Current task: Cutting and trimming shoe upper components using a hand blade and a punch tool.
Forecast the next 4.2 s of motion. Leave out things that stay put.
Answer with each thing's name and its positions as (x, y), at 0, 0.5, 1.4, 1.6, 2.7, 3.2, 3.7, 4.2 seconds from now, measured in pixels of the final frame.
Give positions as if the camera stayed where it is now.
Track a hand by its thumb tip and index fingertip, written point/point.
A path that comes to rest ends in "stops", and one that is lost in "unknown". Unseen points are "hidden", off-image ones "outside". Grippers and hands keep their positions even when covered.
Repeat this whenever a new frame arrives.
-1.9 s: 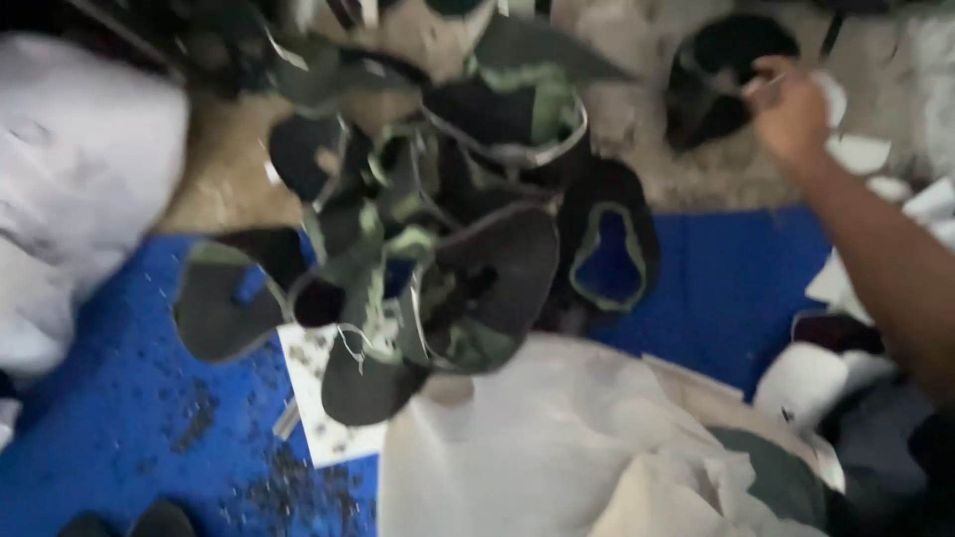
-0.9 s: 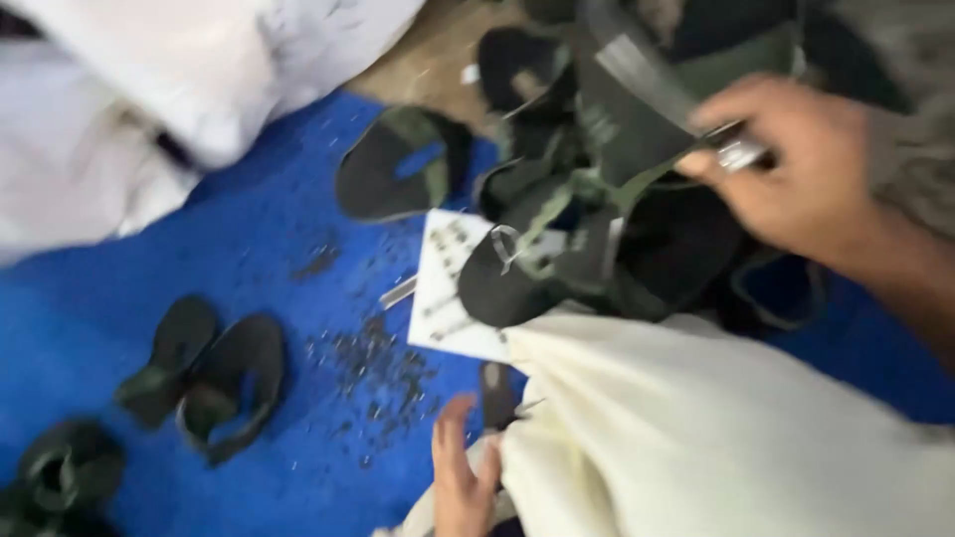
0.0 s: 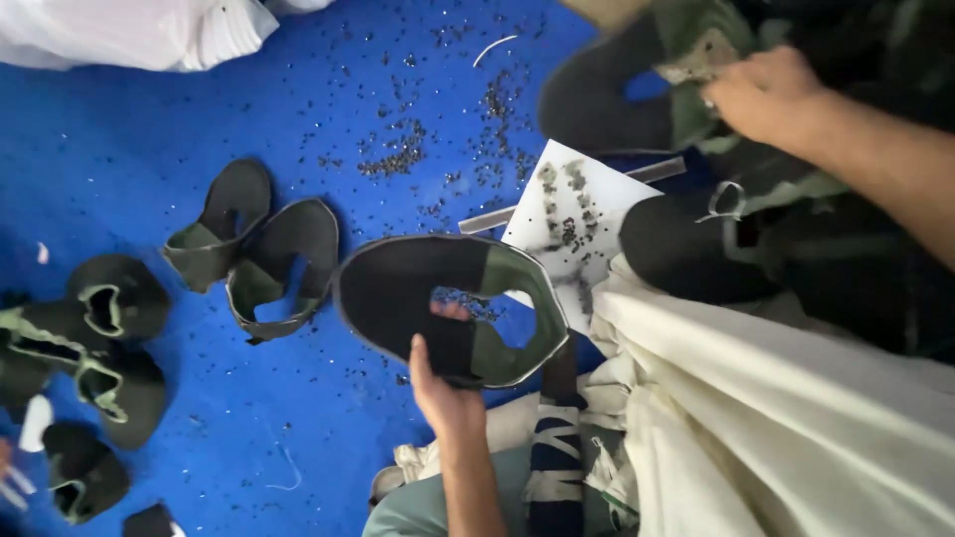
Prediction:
black shoe upper with green trim: (448, 310) (445, 297) (548, 241) (527, 107) (585, 209) (576, 199) (578, 208) (575, 201)
black shoe upper with green trim: (649, 82) (646, 63) stops
black shoe upper with white thread loop: (731, 239) (731, 239) (731, 239) (731, 239) (731, 239) (799, 215) (841, 157) (775, 180)
small metal punch: (710, 104) hidden hidden hidden hidden (729, 278) (831, 160) (574, 172)
left hand: (418, 339)/(439, 307) (452, 323)/(454, 299) (502, 242)/(495, 229) (481, 117)/(477, 86) (572, 323)/(578, 286) (586, 334)/(581, 288) (595, 345)/(586, 290) (594, 376)/(578, 319)
right hand: (717, 103)/(718, 104) (668, 271)/(649, 205) (608, 261)/(571, 199) (581, 117)/(551, 66) (601, 251)/(601, 222) (703, 307)/(689, 237) (815, 195)/(833, 123) (583, 182)/(570, 183)

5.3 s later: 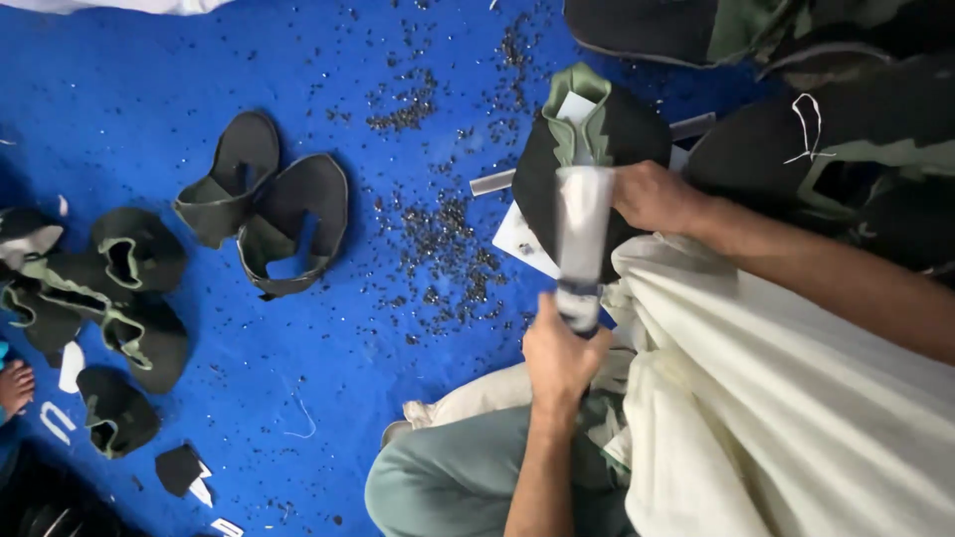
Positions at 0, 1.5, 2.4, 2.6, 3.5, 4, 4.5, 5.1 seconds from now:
flat steel blade with cloth-wrapped handle: (580, 261) (572, 239) (409, 236) (470, 395) (484, 455) (465, 482) (426, 473) (457, 473)
small metal punch: hidden hidden (597, 61) (582, 106) (551, 182) (564, 141) (567, 123) (555, 114)
left hand: (557, 330)/(532, 317) (593, 295)/(556, 280) (567, 305)/(524, 301) (577, 288)/(551, 283) (572, 349)/(522, 341) (544, 331)/(502, 330) (556, 334)/(524, 338) (542, 309)/(501, 315)
right hand: (592, 188)/(573, 178) (583, 150)/(575, 147) (591, 60)/(585, 74) (579, 107)/(571, 107) (554, 188)/(544, 187) (551, 150)/(547, 154) (555, 128)/(551, 134) (551, 116)/(542, 123)

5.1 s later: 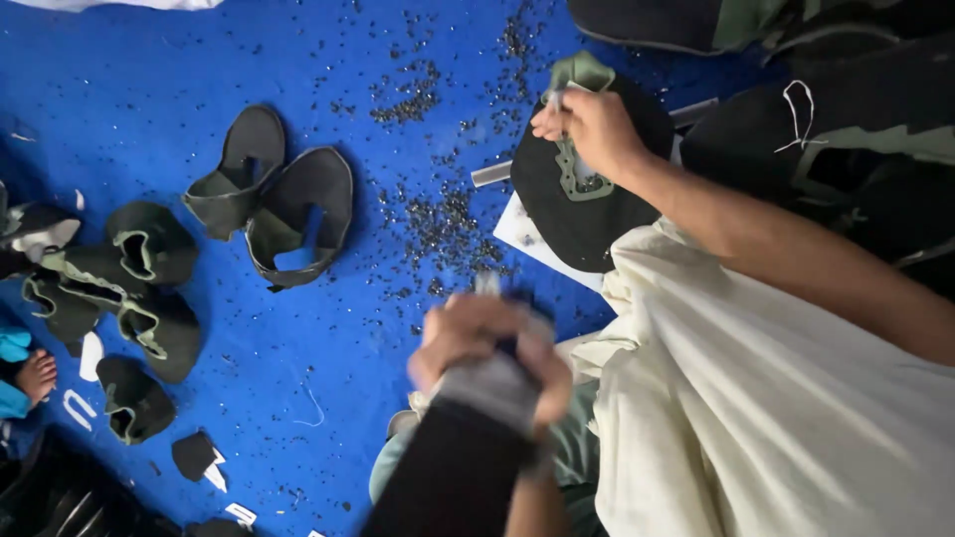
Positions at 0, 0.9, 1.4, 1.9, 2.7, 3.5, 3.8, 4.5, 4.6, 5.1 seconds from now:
black shoe upper with green trim: (589, 167) (589, 167) (562, 159) (105, 225) (141, 261) stops
black shoe upper with green trim: (668, 22) (668, 22) (668, 22) (617, 17) (531, 8) (563, 163) (574, 154) stops
flat steel blade with cloth-wrapped handle: (455, 462) (531, 243) (554, 353) (554, 353) (554, 353) (554, 353) (555, 337) (448, 434) (555, 253) (320, 404)
small metal punch: (557, 107) (565, 89) hidden hidden hidden (611, 109) (580, 141) (581, 168) (577, 174) (581, 124)
left hand: (540, 302)/(499, 308) (564, 303)/(529, 286) (546, 224)/(501, 217) (439, 257)/(427, 249) (486, 94)/(493, 54) (584, 303)/(583, 257) (587, 375)/(536, 317) (566, 330)/(506, 298) (585, 300)/(547, 278) (555, 366)/(490, 349)
right hand: (552, 110)/(543, 116) (557, 92)/(550, 92) unknown

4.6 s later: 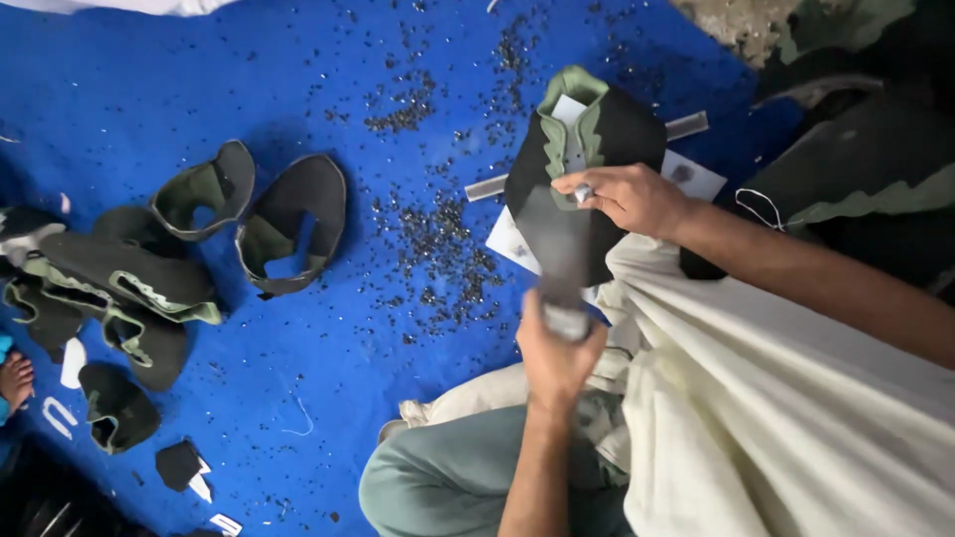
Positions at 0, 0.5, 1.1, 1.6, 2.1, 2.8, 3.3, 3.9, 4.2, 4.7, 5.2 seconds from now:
flat steel blade with cloth-wrapped handle: (561, 276) (322, 432) (399, 277) (473, 238) (530, 241) (493, 282) (477, 379) (538, 250) (295, 440) (390, 268) (464, 250)
small metal punch: (582, 194) (587, 145) (592, 117) (590, 92) (605, 73) (621, 88) (545, 182) (553, 146) (557, 128) (558, 106) (561, 90)
left hand: (589, 324)/(552, 300) (563, 396)/(496, 376) (570, 327)/(524, 319) (571, 307)/(531, 302) (583, 300)/(547, 286) (559, 329)/(523, 320) (569, 354)/(525, 334) (559, 307)/(527, 308) (536, 336)/(494, 339) (551, 313)/(505, 304) (542, 304)/(505, 298)
right hand: (587, 190)/(568, 178) (581, 149)/(576, 157) (586, 118)/(578, 128) (582, 100)/(573, 107) (592, 80)/(582, 88) (612, 77)/(597, 88) (547, 187)/(541, 187) (539, 174)/(538, 174) (548, 128)/(541, 139) (551, 104)/(545, 119) (550, 84)/(544, 96)

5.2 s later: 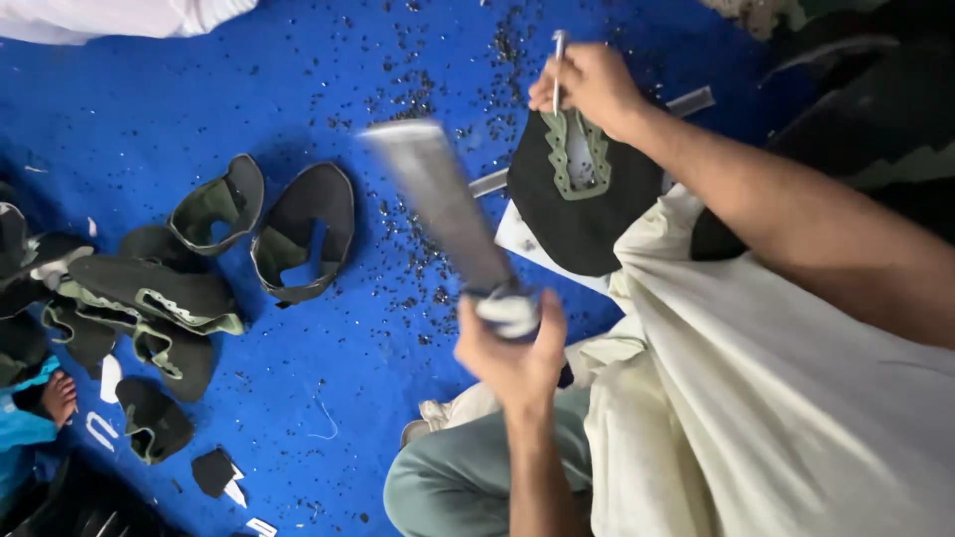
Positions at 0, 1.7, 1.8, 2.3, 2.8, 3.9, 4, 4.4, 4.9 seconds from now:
black shoe upper with green trim: hidden hidden outside (547, 242) (587, 142) (593, 153) (592, 141) (600, 153) (600, 153)
flat steel blade with cloth-wrapped handle: (467, 246) (570, 349) stops
small metal punch: (558, 72) hidden (712, 18) (668, 83) (637, 130) (571, 103) (574, 92) (600, 74) (615, 88)
left hand: (550, 295)/(513, 292) (510, 288)/(520, 283) (513, 271)/(519, 256) (503, 258)/(495, 237) (532, 206)/(560, 162) (538, 180)/(490, 164) (540, 178)/(494, 163) (534, 227)/(524, 197) unknown

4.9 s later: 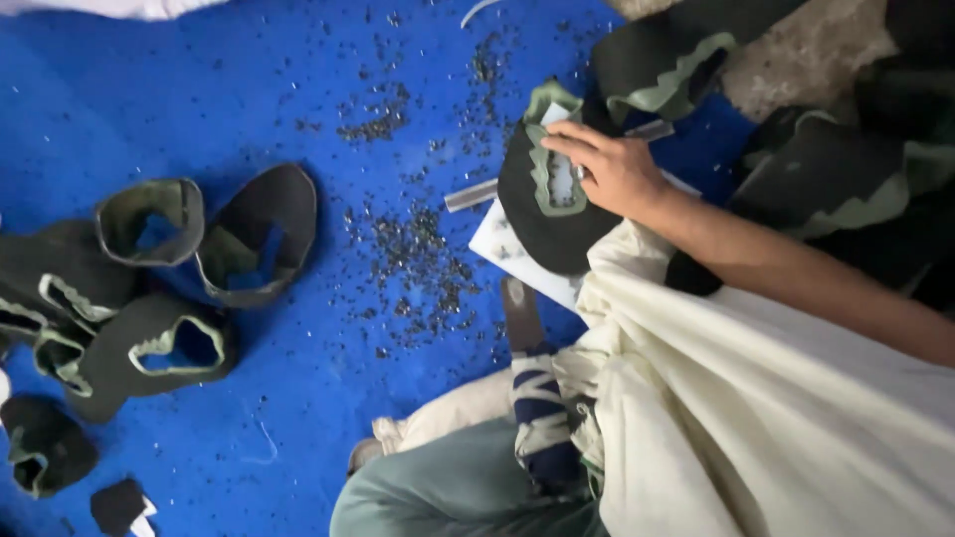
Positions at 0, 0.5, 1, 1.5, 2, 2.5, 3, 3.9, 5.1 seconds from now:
flat steel blade with cloth-wrapped handle: (534, 373) (534, 373) (536, 367) (538, 392) (452, 469) (445, 323) (536, 268) (470, 411) (377, 371)
small metal punch: (585, 132) (597, 145) (609, 158) (577, 185) (580, 208) (579, 173) (595, 126) (567, 132) (534, 172)
left hand: outside/(728, 422) outside/(482, 474) (579, 389)/(512, 346) (568, 417)/(518, 377) (575, 350)/(525, 325) (571, 363)/(525, 357) (579, 322)/(544, 311) (569, 292)/(521, 281) (540, 387)/(490, 375)
right hand: (588, 166)/(552, 139) (590, 182)/(554, 158) (599, 143)/(587, 138) (572, 184)/(570, 188) (575, 207)/(558, 203) (574, 159)/(568, 170) (573, 146)/(565, 153) (564, 136)/(552, 140) (527, 184)/(521, 188)

